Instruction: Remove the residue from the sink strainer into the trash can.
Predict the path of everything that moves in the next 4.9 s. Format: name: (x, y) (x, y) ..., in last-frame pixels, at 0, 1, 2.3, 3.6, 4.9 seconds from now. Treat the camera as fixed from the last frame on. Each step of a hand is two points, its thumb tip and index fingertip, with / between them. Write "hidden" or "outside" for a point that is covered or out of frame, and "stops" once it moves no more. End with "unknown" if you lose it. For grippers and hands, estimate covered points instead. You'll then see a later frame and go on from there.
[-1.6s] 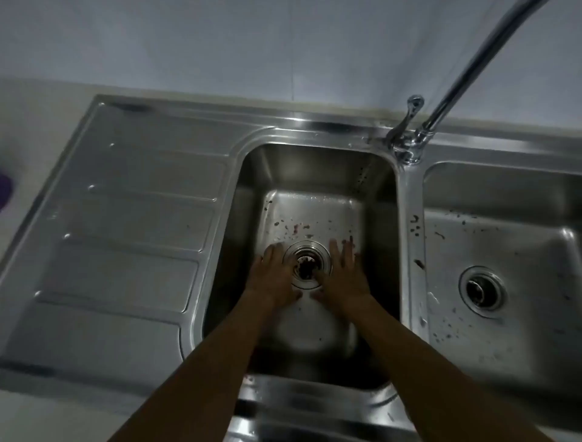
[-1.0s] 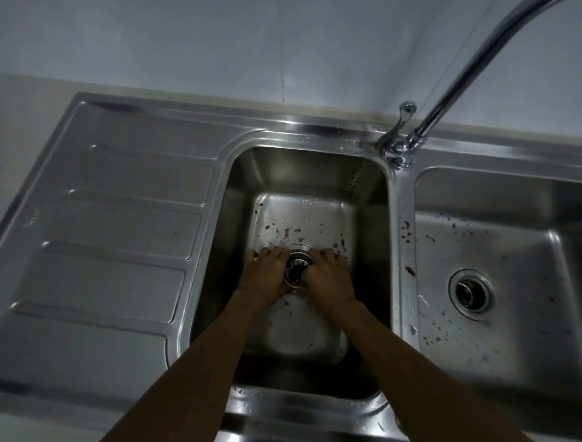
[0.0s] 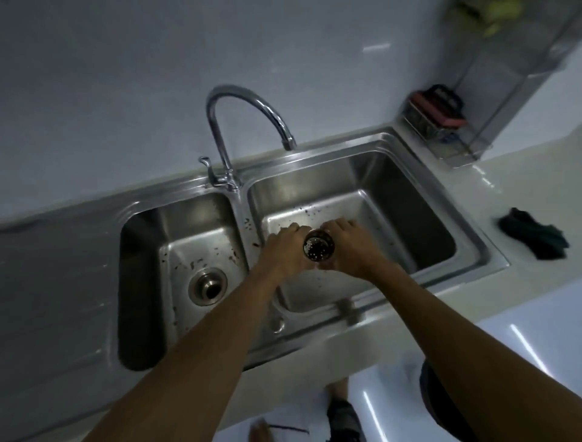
perforated metal sink strainer cup: (318, 246) (364, 253) stops
perforated metal sink strainer cup: (333, 248) (333, 248) (321, 276) hidden (326, 276)
thin red stick: hidden (467, 148) hidden (464, 143) (354, 251)
left hand: (320, 266)/(312, 233) (339, 266)/(323, 236) (321, 282)/(312, 265) (457, 191)/(434, 166) (335, 287)/(322, 259)
right hand: (316, 269)/(322, 229) (341, 256)/(339, 235) (328, 285)/(323, 269) (474, 158)/(472, 147) (363, 222)/(362, 230)

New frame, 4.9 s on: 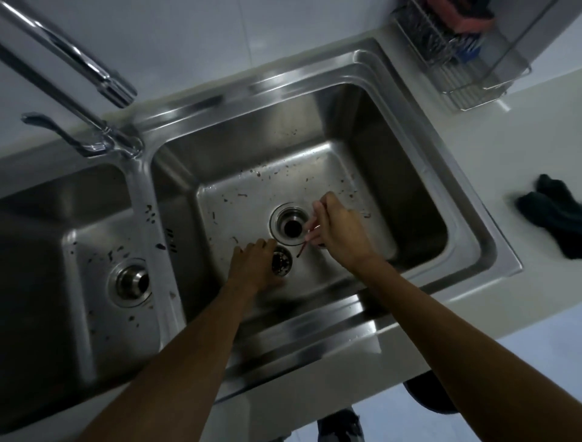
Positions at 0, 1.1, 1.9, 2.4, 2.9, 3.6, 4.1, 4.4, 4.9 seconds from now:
perforated metal sink strainer cup: (280, 262) outside (480, 380) (461, 370) (455, 368) (441, 364) (436, 365) (440, 367) (446, 371)
thin red stick: (306, 241) outside (496, 401) (477, 386) (467, 381) (452, 383) (457, 386) (460, 387) (465, 387)
left hand: (287, 281)/(274, 242) outside (480, 397)/(480, 364) (457, 385)/(460, 355) (450, 381)/(456, 352) (438, 377)/(441, 348) (440, 379)/(433, 353) (443, 381)/(434, 356) (448, 385)/(436, 361)
right hand: (315, 203)/(316, 212) outside (499, 404)/(498, 399) (485, 393)/(485, 390) (473, 383)/(472, 381) (459, 387)/(457, 384) (464, 392)/(464, 391) (464, 387)/(465, 389) (475, 392)/(475, 393)

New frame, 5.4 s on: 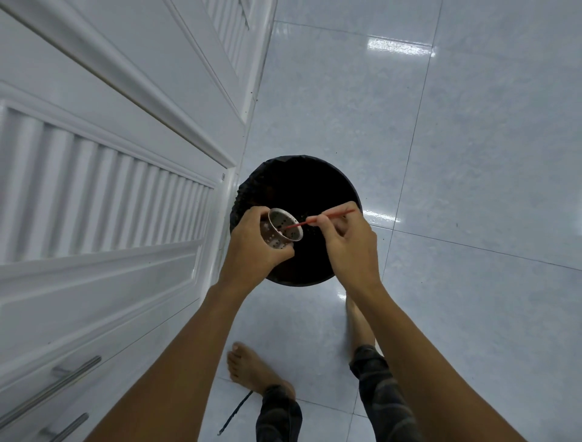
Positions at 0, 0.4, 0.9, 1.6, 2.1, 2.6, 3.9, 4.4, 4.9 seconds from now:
perforated metal sink strainer cup: (281, 229) (284, 222) (280, 226) (282, 243) (279, 208) hidden outside outside outside
thin red stick: (315, 220) (311, 221) (308, 236) (318, 238) (355, 170) hidden hidden hidden hidden
left hand: (295, 247)/(275, 214) (299, 242)/(273, 207) (292, 245)/(268, 207) (297, 258)/(275, 225) (298, 231)/(262, 180) unknown
right hand: (320, 214)/(324, 214) (319, 220)/(321, 219) (307, 238)/(309, 234) (321, 233)/(324, 235) (367, 165)/(370, 171) unknown

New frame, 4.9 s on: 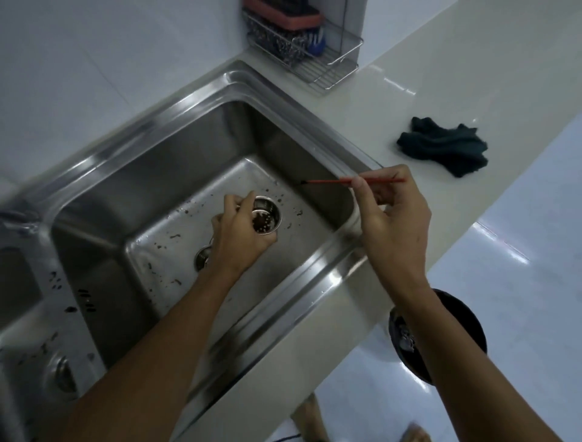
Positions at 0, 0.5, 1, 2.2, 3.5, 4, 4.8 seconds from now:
perforated metal sink strainer cup: (263, 216) (499, 182) (536, 288) (430, 336) (442, 336) (430, 331) (429, 339)
thin red stick: (351, 180) outside outside (468, 356) (485, 352) (458, 351) (453, 354)
left hand: (276, 234)/(255, 193) (512, 215)/(503, 130) (546, 316)/(537, 269) (437, 350)/(434, 317) (449, 354)/(448, 320) (434, 348)/(433, 319) (435, 353)/(430, 324)
right hand: (357, 175)/(363, 175) outside outside (471, 358)/(471, 356) (489, 353)/(489, 352) (461, 352)/(461, 350) (456, 355)/(456, 353)

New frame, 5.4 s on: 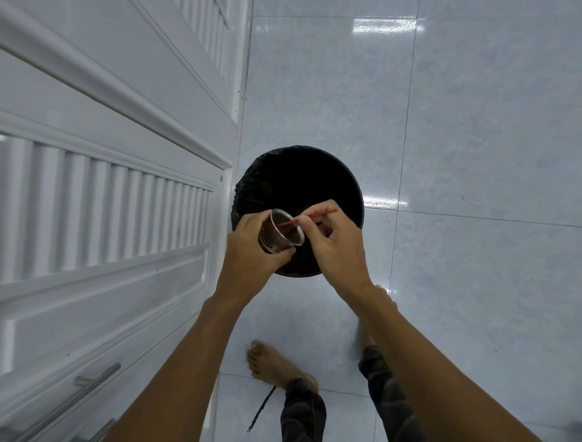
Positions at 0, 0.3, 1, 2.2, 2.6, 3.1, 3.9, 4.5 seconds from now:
perforated metal sink strainer cup: (281, 231) (281, 228) (263, 236) (161, 66) hidden hidden outside outside
thin red stick: (304, 218) (311, 218) (319, 230) hidden hidden hidden hidden hidden
left hand: (294, 251)/(276, 213) (293, 247)/(275, 207) (278, 251)/(253, 215) (245, 123)/(104, 40) unknown
right hand: (303, 218)/(304, 217) (319, 215)/(320, 213) (328, 229)/(329, 227) outside unknown

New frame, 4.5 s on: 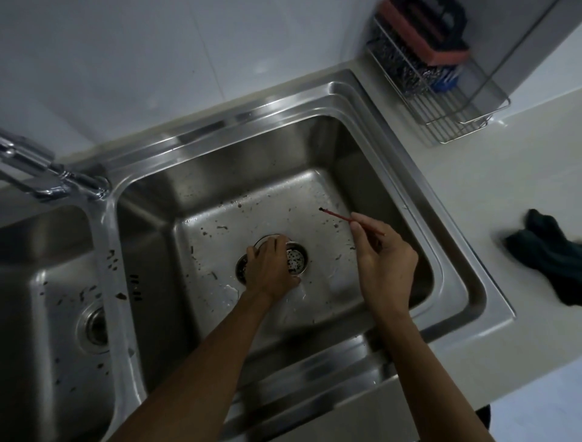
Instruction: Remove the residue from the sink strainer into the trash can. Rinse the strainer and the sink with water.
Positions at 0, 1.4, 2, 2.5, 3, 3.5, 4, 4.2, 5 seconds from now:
thin red stick: (351, 221) (486, 79) (470, 93) (470, 93) hidden hidden hidden hidden hidden
left hand: (301, 277)/(287, 242) (450, 182)/(410, 140) (436, 179)/(397, 140) (413, 186)/(374, 145) (109, 252)/(64, 207) (5, 207)/outside (15, 189)/outside (16, 178)/outside (152, 319)/(97, 299)
right hand: (355, 227)/(356, 214) (487, 98)/(485, 85) (433, 119)/(460, 96) (437, 109)/(476, 73) (97, 214)/(86, 209) (54, 193)/(61, 183) (56, 194)/(67, 178) (49, 221)/(53, 226) (247, 287)/(255, 252)

